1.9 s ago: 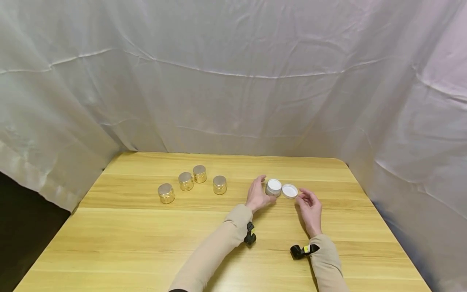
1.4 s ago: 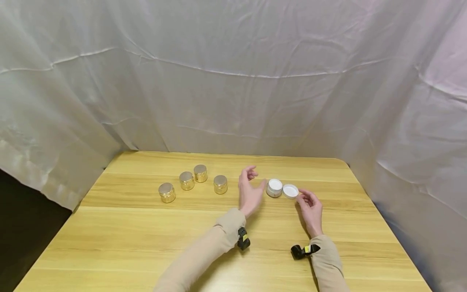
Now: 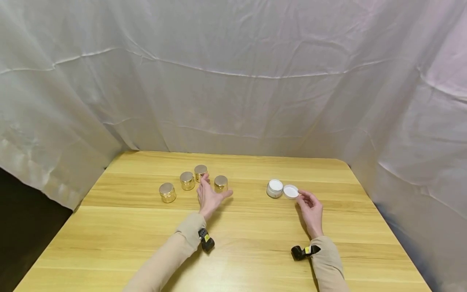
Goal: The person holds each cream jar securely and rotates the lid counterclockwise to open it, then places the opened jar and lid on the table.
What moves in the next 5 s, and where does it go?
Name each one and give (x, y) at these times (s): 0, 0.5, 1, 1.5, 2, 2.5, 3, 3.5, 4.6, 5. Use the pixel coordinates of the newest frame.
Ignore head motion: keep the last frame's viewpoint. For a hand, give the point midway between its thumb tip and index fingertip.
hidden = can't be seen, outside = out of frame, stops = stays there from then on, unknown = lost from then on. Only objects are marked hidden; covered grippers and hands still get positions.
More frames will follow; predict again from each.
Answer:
gold cream jar: (221, 186) (221, 186) (220, 186) (220, 186) (221, 184) (221, 186) (223, 192) (230, 198) (238, 206) (238, 208)
gold jar lid with white lining: (221, 180) (221, 180) (220, 181) (220, 180) (220, 179) (221, 181) (226, 187) (236, 194) (243, 203) (243, 205)
left hand: (222, 183) (221, 184) (221, 183) (221, 184) (224, 184) (226, 189) (226, 191) (234, 199) (242, 202) (243, 203)
right hand: (299, 195) (299, 194) (299, 194) (299, 195) (299, 195) (299, 194) (300, 190) (262, 192) (245, 204) (243, 206)

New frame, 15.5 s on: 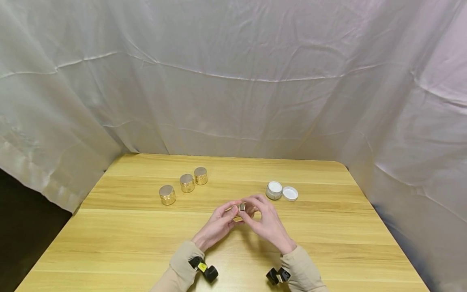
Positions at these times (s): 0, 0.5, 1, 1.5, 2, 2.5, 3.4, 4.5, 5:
gold jar lid with white lining: (244, 208) (244, 208) (245, 208) (244, 208) (245, 208) (245, 208) (245, 207) (253, 204) (256, 204)
right hand: (242, 208) (244, 206) (244, 205) (244, 207) (243, 204) (243, 208) (243, 206) (250, 205) (255, 201)

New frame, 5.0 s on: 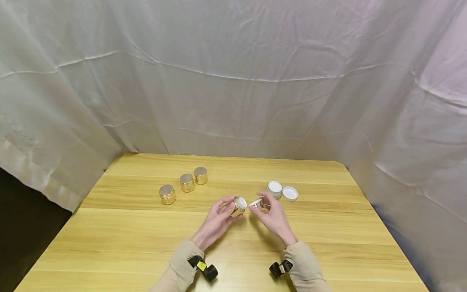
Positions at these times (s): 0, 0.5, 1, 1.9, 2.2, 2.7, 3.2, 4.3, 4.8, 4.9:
gold cream jar: (238, 206) (237, 206) (236, 205) (237, 206) (237, 205) (235, 204) (231, 194) (237, 185) stops
gold jar lid with white lining: (256, 204) (258, 204) (256, 201) (254, 198) (254, 194) stops
left hand: (237, 202) (236, 201) (235, 201) (236, 201) (235, 201) (235, 199) (235, 194) (241, 185) stops

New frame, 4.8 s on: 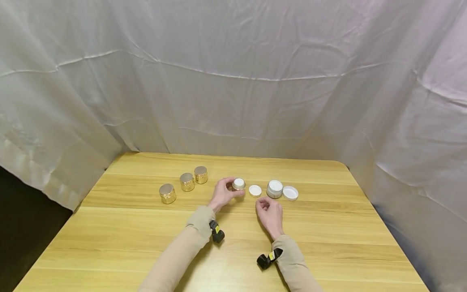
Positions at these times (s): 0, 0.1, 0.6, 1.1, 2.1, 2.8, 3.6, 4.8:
left hand: (243, 186) (243, 187) (244, 188) (245, 189) (230, 186) (210, 184) (205, 178) (202, 173)

